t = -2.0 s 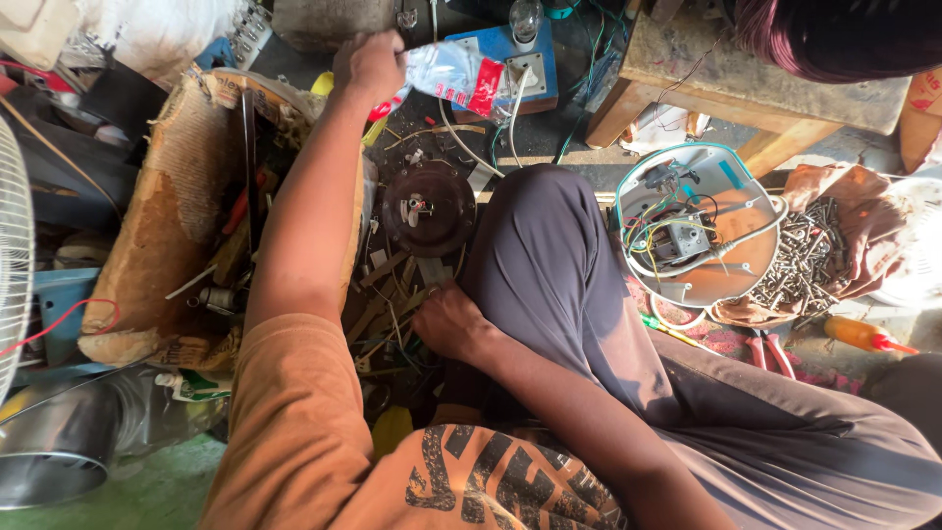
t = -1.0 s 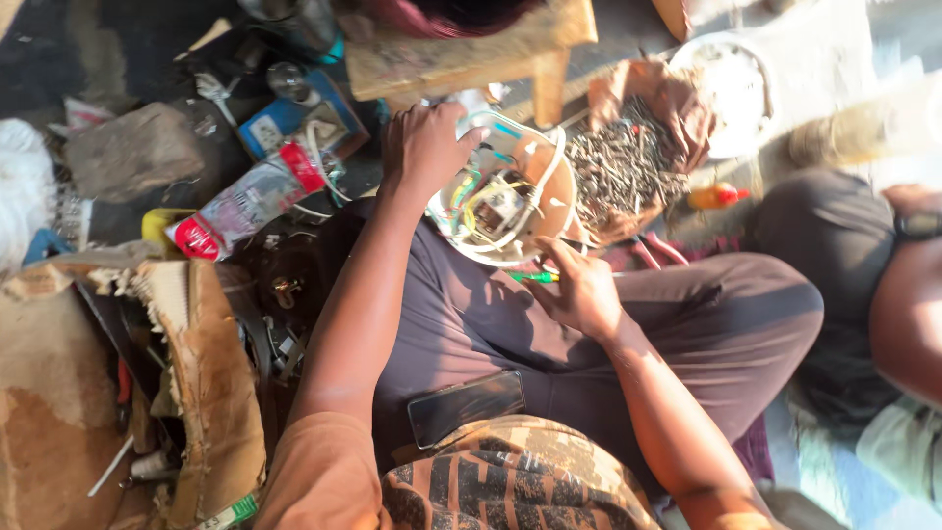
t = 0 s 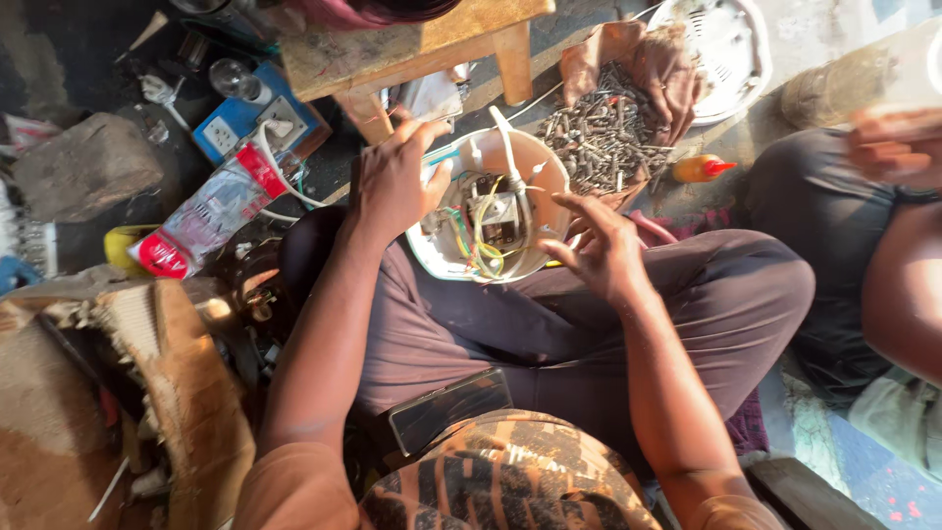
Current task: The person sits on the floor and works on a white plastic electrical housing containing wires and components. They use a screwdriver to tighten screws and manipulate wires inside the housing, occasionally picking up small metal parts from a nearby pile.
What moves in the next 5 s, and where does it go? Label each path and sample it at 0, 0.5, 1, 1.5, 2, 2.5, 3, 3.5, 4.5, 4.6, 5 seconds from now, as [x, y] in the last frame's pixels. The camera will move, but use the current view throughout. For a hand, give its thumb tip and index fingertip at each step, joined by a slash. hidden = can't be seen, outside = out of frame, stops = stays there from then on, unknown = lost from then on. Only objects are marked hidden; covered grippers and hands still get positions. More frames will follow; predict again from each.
left hand: [443, 164]/[439, 128] [465, 150]/[466, 129] [510, 104]/[511, 84] [536, 101]/[522, 83] [536, 102]/[520, 86] [531, 97]/[516, 79] [531, 102]/[516, 82] [528, 104]/[510, 86] [533, 103]/[514, 88] [535, 100]/[516, 84] [531, 90]/[514, 81]
right hand: [534, 250]/[553, 196] [527, 244]/[552, 189] [626, 183]/[624, 168] [581, 171]/[581, 116] [627, 110]/[628, 99] [572, 194]/[568, 170] [618, 163]/[610, 130] [641, 121]/[628, 111] [601, 185]/[601, 140] [587, 175]/[587, 133] [597, 146]/[592, 99]

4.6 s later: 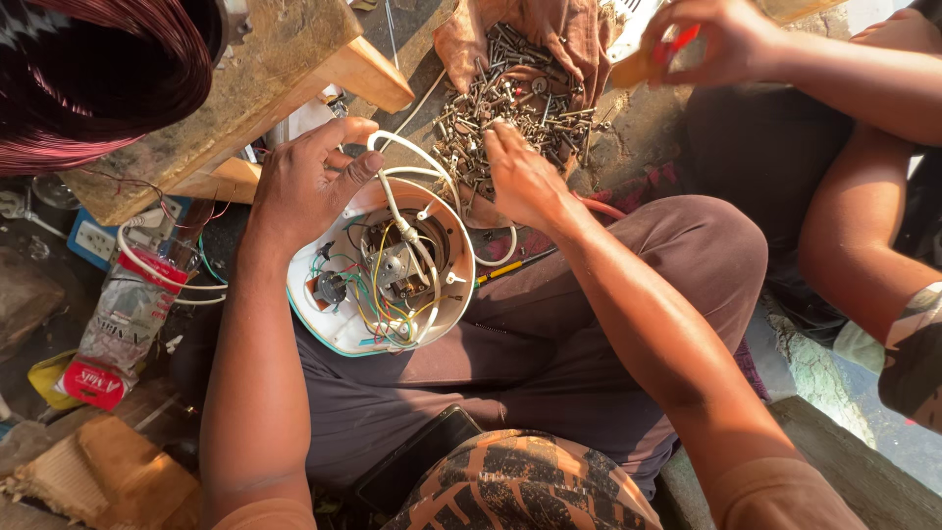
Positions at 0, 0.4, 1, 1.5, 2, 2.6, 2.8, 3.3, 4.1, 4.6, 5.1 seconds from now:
white plastic housing with wires: [381, 266] [376, 268] [380, 270] [376, 262] [374, 269] [371, 267] [372, 265] [373, 264] [366, 265] [384, 243] [420, 241]
left hand: [384, 156]/[368, 127] [369, 152]/[355, 136] [372, 151]/[359, 141] [376, 156]/[364, 144] [367, 156]/[352, 145] [365, 160]/[351, 152] [364, 158]/[349, 152] [363, 164]/[348, 154] [334, 158]/[319, 151] [364, 149]/[347, 131] [390, 158]/[382, 151]
right hand: [509, 168]/[496, 120] [510, 134]/[488, 81] [523, 169]/[517, 117] [485, 172]/[467, 154] [508, 152]/[500, 143] [512, 160]/[514, 140] [512, 127]/[515, 111] [522, 97]/[539, 57] [513, 145]/[522, 95] [505, 139]/[509, 96] [498, 164]/[492, 125]

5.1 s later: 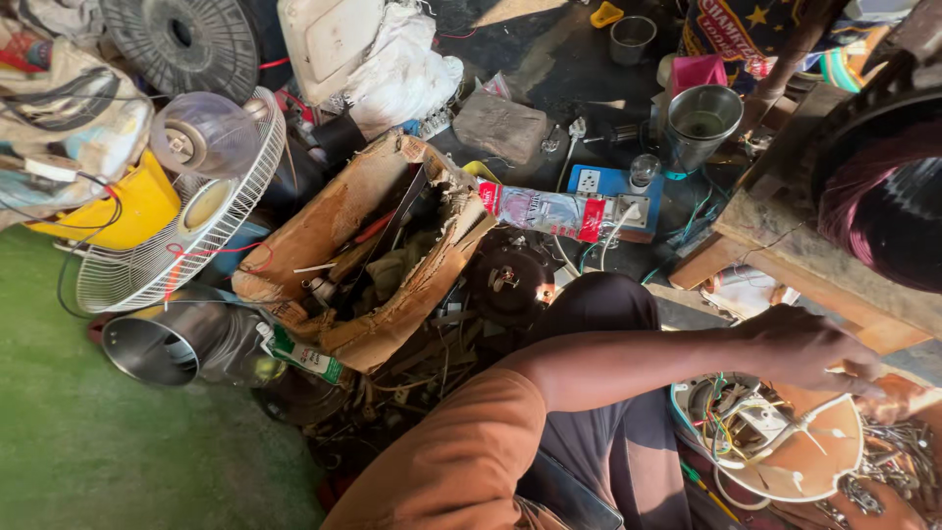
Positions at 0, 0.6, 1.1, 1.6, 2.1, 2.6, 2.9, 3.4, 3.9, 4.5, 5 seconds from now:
white plastic housing with wires: [765, 430] [790, 420] [802, 425] [819, 428] [818, 429] [819, 431] [820, 433] [820, 434] [824, 438] stops
left hand: [872, 402]/[853, 386] [901, 409]/[887, 389] [901, 413]/[898, 393] [926, 422]/[907, 399] [929, 422]/[906, 398] [930, 426]/[907, 401] stops
right hand: [802, 472]/[827, 454] [808, 499]/[849, 488] [803, 510]/[845, 495] [796, 498]/[832, 503] [800, 510]/[841, 499] [797, 512]/[839, 501] [797, 510]/[839, 502] [820, 521]/[865, 510] outside outside outside/[872, 492]

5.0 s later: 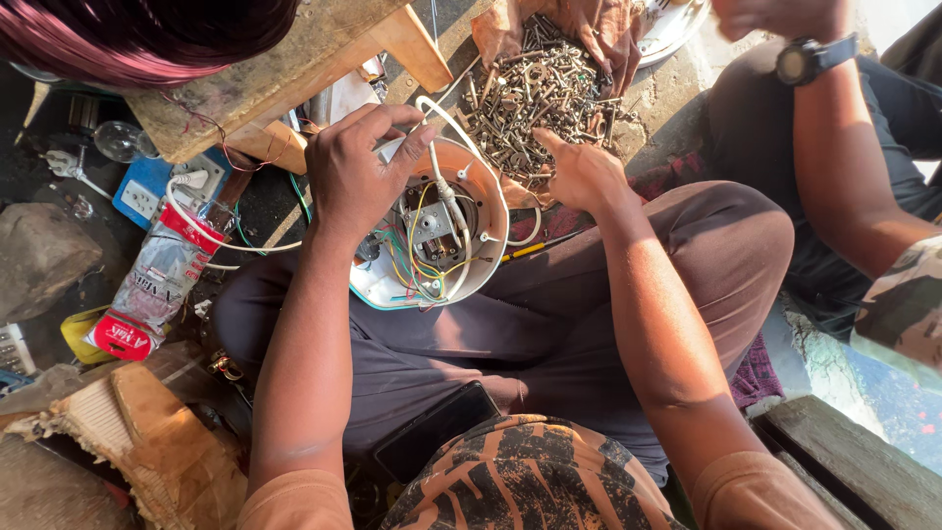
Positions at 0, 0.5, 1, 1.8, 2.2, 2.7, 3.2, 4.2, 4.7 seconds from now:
left hand: [435, 131]/[414, 121] [426, 120]/[407, 114] [427, 115]/[406, 112] [426, 118]/[405, 114] stops
right hand: [566, 182]/[539, 128] [605, 131]/[556, 88] [598, 94]/[574, 64] [568, 159]/[544, 111] [538, 151]/[546, 109] [554, 112]/[565, 87] [583, 80]/[590, 69] [608, 112]/[603, 111] [562, 146]/[558, 136]

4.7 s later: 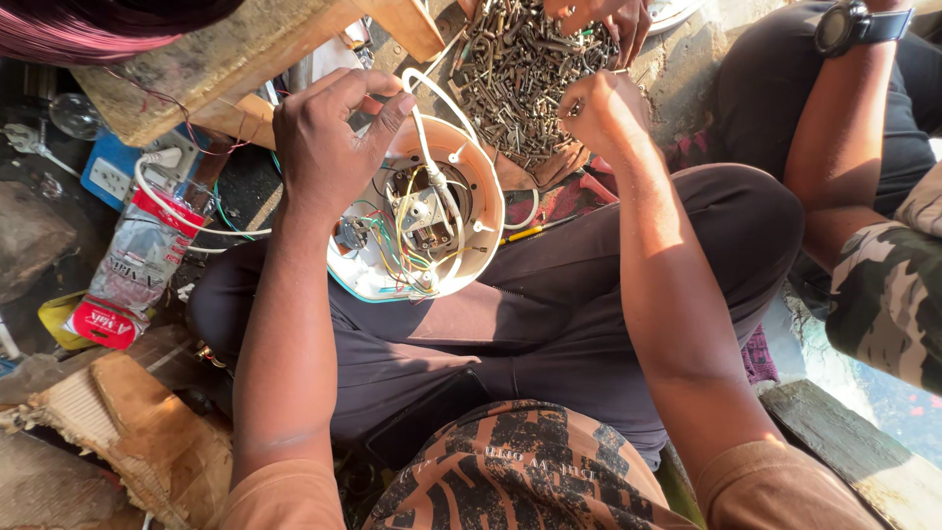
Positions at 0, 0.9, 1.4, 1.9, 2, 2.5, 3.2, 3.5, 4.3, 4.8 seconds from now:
small metal screw: hidden hidden hidden hidden hidden [485, 138] [474, 152] [474, 152] [442, 128] [454, 156]
left hand: [412, 101]/[389, 91] [408, 106]/[390, 92] [410, 106]/[390, 91] [407, 102]/[385, 86] [402, 97]/[385, 77] [460, 156]/[474, 117] [453, 160]/[470, 146] [452, 157]/[473, 148] [436, 144]/[447, 121] [453, 168]/[454, 150]
right hand: [564, 123]/[561, 112] [569, 110]/[574, 100] [547, 108]/[552, 98] [545, 108]/[548, 98] [546, 94]/[548, 84] [499, 152]/[501, 134] [600, 63]/[615, 44] [595, 62]/[610, 50] [595, 95]/[603, 63] [590, 106]/[593, 71]

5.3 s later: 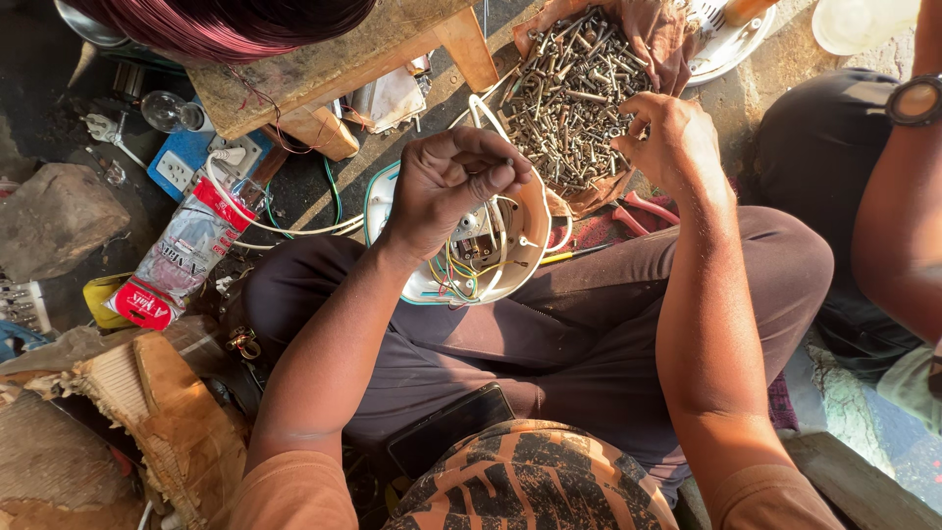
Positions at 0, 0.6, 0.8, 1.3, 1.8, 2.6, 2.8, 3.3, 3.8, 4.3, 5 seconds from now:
white plastic housing with wires: [458, 228] [458, 228] [458, 228] [458, 228] [458, 228] [440, 233] [441, 234] [418, 245] [418, 245] [418, 245] [435, 243]
small metal screw: [509, 163] [481, 140] [473, 124] [506, 134] [498, 148] [462, 126] [461, 124] [496, 194] [470, 204] [469, 236] [468, 233]
left hand: [508, 172]/[511, 156] [474, 150]/[486, 144] [468, 129]/[488, 125] [480, 138]/[490, 131] [478, 150]/[502, 140] [444, 133]/[463, 121] [442, 132]/[464, 120] [487, 198]/[496, 185] [406, 212]/[375, 154] outside [402, 241]/[411, 277]
right hand: [616, 144]/[623, 113] [614, 145]/[627, 115] [605, 151]/[615, 113] [522, 154]/[525, 124] [507, 162]/[510, 144] [475, 309]/[463, 221] [478, 311]/[466, 224] [499, 208]/[503, 197] [475, 205]/[474, 208] [480, 244]/[469, 238] [498, 240]/[478, 228]

